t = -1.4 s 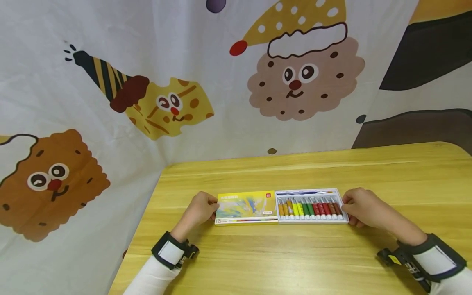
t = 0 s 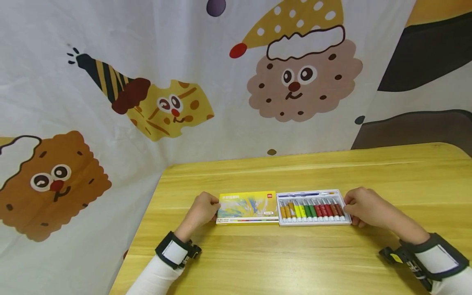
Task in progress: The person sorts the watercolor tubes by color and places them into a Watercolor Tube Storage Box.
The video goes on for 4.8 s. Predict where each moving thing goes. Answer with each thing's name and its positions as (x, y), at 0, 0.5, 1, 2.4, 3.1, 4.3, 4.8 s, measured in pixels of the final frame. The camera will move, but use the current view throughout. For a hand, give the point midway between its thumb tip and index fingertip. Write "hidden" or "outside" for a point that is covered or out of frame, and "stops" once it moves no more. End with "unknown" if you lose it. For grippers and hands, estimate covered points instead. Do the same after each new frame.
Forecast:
yellow watercolor box sleeve: (248, 207) (249, 207) (252, 209) (265, 208) (275, 208) (290, 208) (295, 208)
white tray of watercolor tubes: (313, 207) (313, 207) (314, 208) (313, 208) (320, 209) (329, 209) (332, 209)
left hand: (223, 208) (224, 208) (227, 207) (238, 211) (247, 210) (261, 210) (266, 210)
right hand: (348, 209) (348, 209) (347, 211) (345, 211) (344, 212) (339, 210) (337, 211)

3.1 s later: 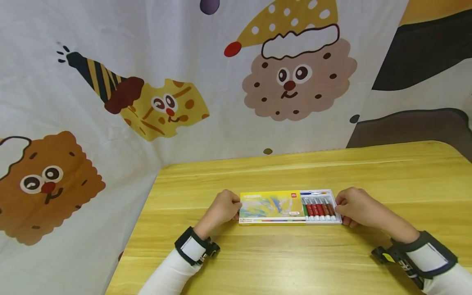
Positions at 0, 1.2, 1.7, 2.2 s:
yellow watercolor box sleeve: (271, 207) (286, 207) (291, 207) (295, 208)
white tray of watercolor tubes: (316, 207) (325, 207) (327, 207) hidden
left hand: (243, 210) (257, 210) (262, 210) (266, 210)

